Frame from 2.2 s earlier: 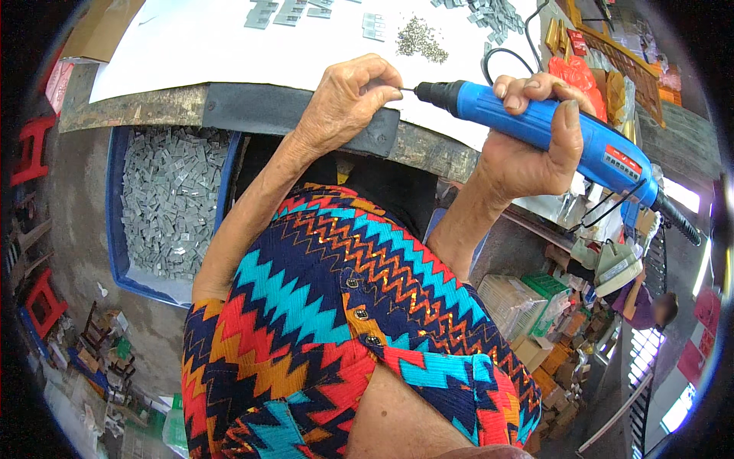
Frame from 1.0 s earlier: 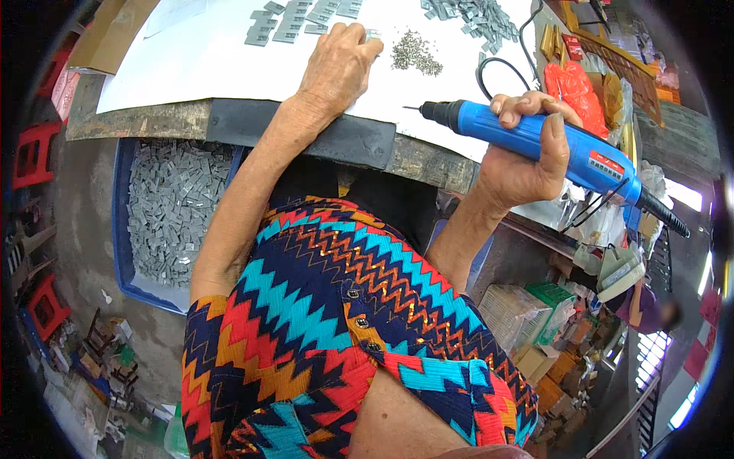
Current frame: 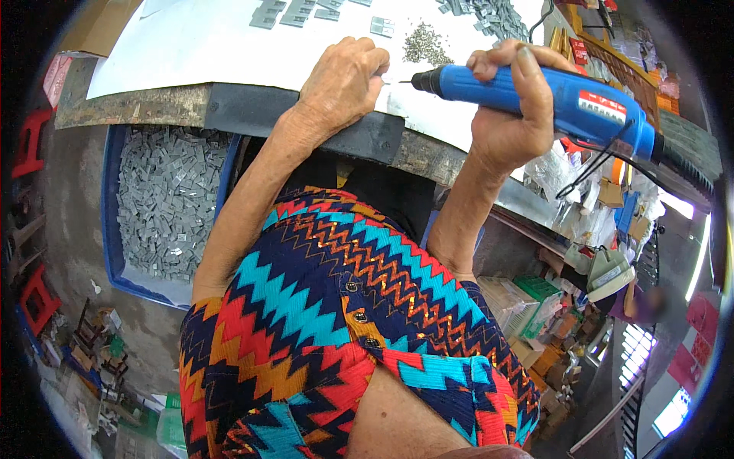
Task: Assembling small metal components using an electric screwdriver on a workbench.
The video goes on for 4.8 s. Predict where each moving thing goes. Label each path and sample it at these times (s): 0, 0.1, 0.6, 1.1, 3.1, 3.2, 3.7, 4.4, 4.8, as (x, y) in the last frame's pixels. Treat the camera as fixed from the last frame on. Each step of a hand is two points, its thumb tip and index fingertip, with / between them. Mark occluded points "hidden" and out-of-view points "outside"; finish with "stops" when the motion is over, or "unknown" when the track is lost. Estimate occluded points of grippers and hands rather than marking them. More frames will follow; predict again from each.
blue electric screwdriver: (550, 101) (544, 89) (529, 68) (522, 65) (525, 108) (520, 112) (523, 143) (565, 187) (561, 136)
small grey metal plate: (384, 80) (386, 79) (388, 81) (387, 79) (390, 83) (386, 85) (381, 79) (367, 73) (211, 169)
left hand: (375, 75)/(377, 68) (376, 76)/(377, 69) (382, 77)/(381, 70) (381, 75)/(379, 69) (387, 81)/(383, 70) (384, 83)/(382, 70) (384, 83)/(384, 68) (364, 80)/(365, 66) (202, 170)/(202, 166)
right hand: (525, 59)/(526, 48) (512, 47)/(514, 35) (487, 30)/(490, 18) (472, 31)/(479, 16) (450, 68)/(466, 40) (446, 84)/(467, 48) (455, 118)/(489, 72) (546, 168)/(573, 133) (541, 103)/(554, 86)

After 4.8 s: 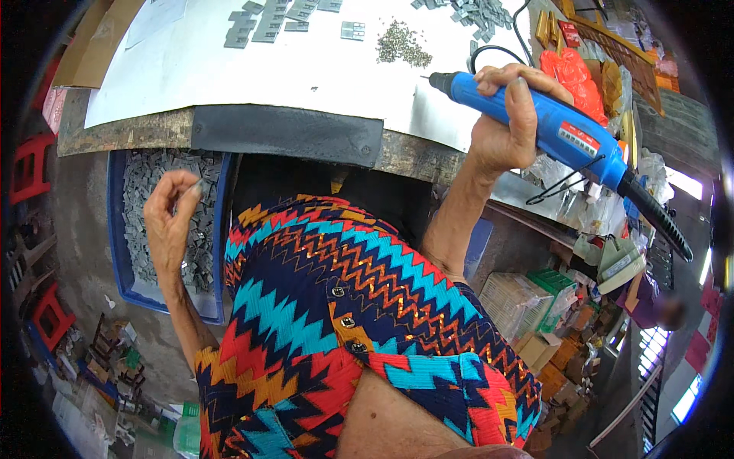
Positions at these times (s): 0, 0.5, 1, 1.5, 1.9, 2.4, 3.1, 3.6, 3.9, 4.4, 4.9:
blue electric screwdriver: (544, 122) (513, 88) (528, 105) (536, 120) (535, 119) (535, 116) (548, 128) (549, 126) (550, 126) (540, 127) (548, 127)
left hand: (195, 187)/(195, 183) (180, 216)/(179, 212) (320, 105)/(323, 88) (385, 81)/(383, 66) (387, 80)/(381, 71) (386, 80)/(383, 73) (387, 78)/(384, 69) (388, 81)/(388, 70) (388, 80)/(387, 74) (391, 88)/(388, 81) (380, 81)/(383, 71)
right hand: (517, 89)/(530, 68) (473, 56)/(489, 37) (498, 72)/(519, 57) (520, 89)/(535, 70) (521, 90)/(536, 71) (520, 86)/(536, 70) (544, 100)/(551, 82) (544, 100)/(552, 80) (545, 98)/(552, 80) (528, 99)/(540, 77) (540, 104)/(552, 80)

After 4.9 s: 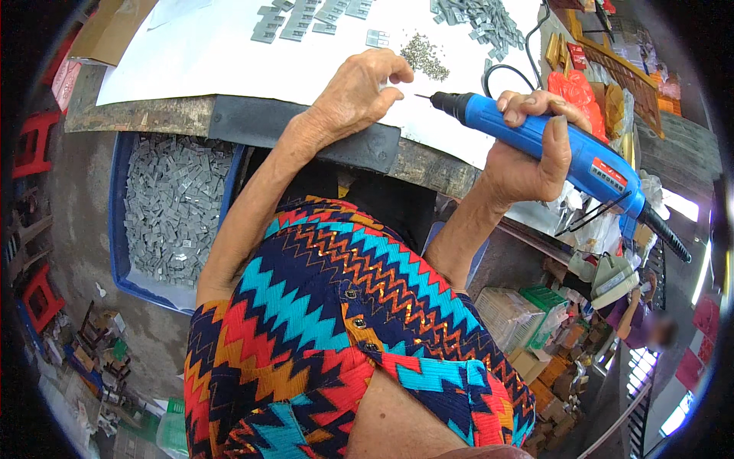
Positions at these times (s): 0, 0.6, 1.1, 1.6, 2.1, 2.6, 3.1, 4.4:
blue electric screwdriver: (560, 146) (555, 148) (542, 120) (532, 105) (518, 89) (504, 75) (497, 70) (471, 51)
small grey metal plate: (377, 39) (379, 54) (376, 84) (377, 92) stops
left hand: (400, 90)/(403, 81) (371, 57)/(378, 42) (367, 87)/(373, 75) (368, 94)/(372, 86) (369, 95)/(370, 85) (372, 95)/(370, 86) (373, 93)/(371, 86) (369, 92)/(365, 84)
right hand: (554, 124)/(566, 103) (550, 125)/(562, 104) (524, 89)/(537, 72) (504, 72)/(514, 52) (475, 55)/(478, 37) (460, 44)/(465, 30) (447, 41)/(457, 25) (402, 40)/(410, 24)

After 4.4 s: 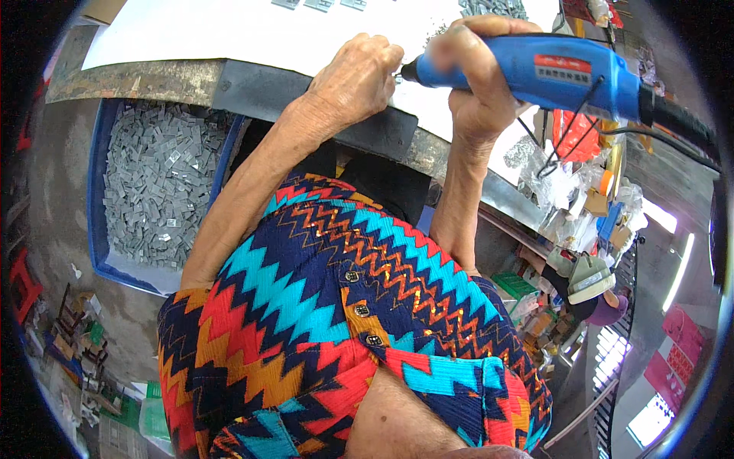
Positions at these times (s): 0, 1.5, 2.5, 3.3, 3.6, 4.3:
blue electric screwdriver: (528, 69) (552, 142) (563, 164) stops
small grey metal plate: (397, 78) (393, 71) (396, 57) stops
left hand: (388, 76)/(386, 67) (389, 75)/(401, 61) (388, 111)/(382, 87) (403, 97)/(397, 87) (399, 98)/(394, 88) (398, 100)/(397, 90)
right hand: (463, 39)/(473, 24) (528, 108)/(542, 88) (582, 163)/(592, 138) (581, 171)/(584, 142) (574, 162)/(586, 139) (573, 158)/(582, 132)

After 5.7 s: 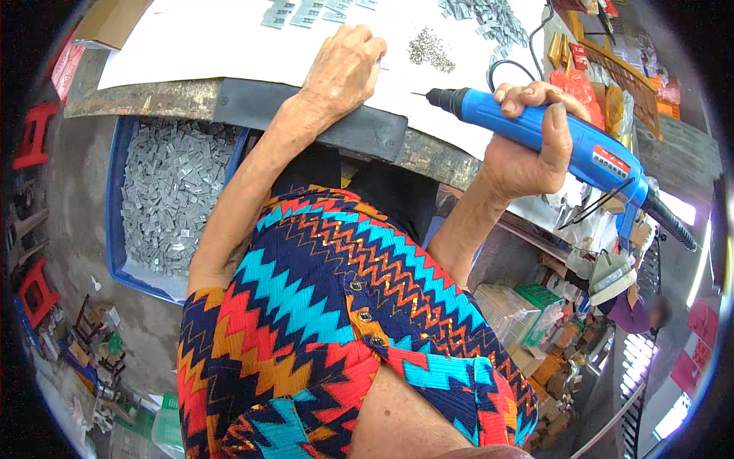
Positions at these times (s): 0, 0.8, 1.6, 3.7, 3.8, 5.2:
blue electric screwdriver: (557, 138) (530, 73) (518, 60) (560, 163) (558, 163) (543, 133)
small grey metal plate: (381, 57) (389, 83) (391, 84) (385, 76) (383, 75) hidden
left hand: (372, 63)/(376, 52) (379, 81)/(380, 71) (383, 82)/(382, 72) (381, 80)/(378, 69) (381, 80)/(378, 69) (305, 37)/(309, 30)
right hand: (555, 113)/(565, 93) (489, 31)/(498, 29) (471, 28)/(477, 20) (531, 142)/(564, 114) (531, 141)/(563, 115) (530, 112)/(539, 92)

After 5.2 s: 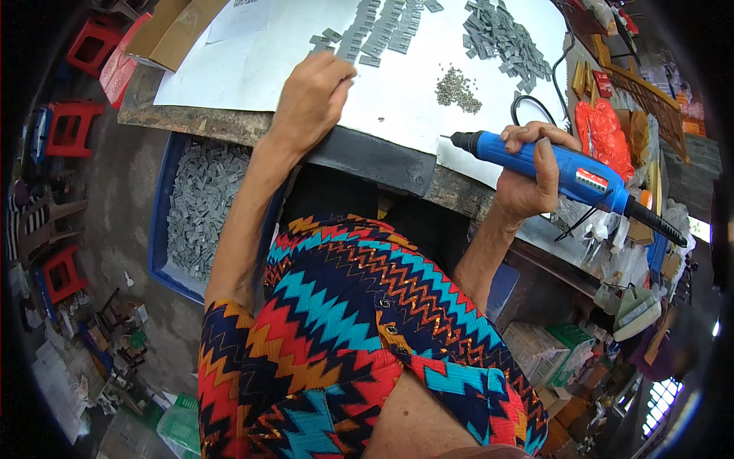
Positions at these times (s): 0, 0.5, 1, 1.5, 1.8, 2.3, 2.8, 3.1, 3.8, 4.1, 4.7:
blue electric screwdriver: (555, 168) (557, 171) (565, 175) (557, 137) (547, 126) (568, 149) (574, 160) stops
small grey metal plate: (369, 61) (376, 55) (383, 76) (416, 115) (417, 115) (439, 110) (437, 113) (437, 112) (439, 114) hidden hidden
left hand: (345, 81)/(348, 73) (372, 72)/(378, 64) (374, 77)/(380, 68) (407, 115)/(412, 106) (408, 116)/(412, 107) (439, 116)/(446, 101) (446, 117)/(443, 107) stops
right hand: (542, 148)/(551, 128) (538, 150)/(552, 132) (549, 153)/(562, 136) (526, 103)/(544, 92) (517, 96)/(534, 86) (553, 119)/(564, 107) (564, 136)/(577, 123) (564, 136)/(577, 123) (563, 136)/(573, 123) (561, 137)/(573, 123) (563, 134)/(566, 122)

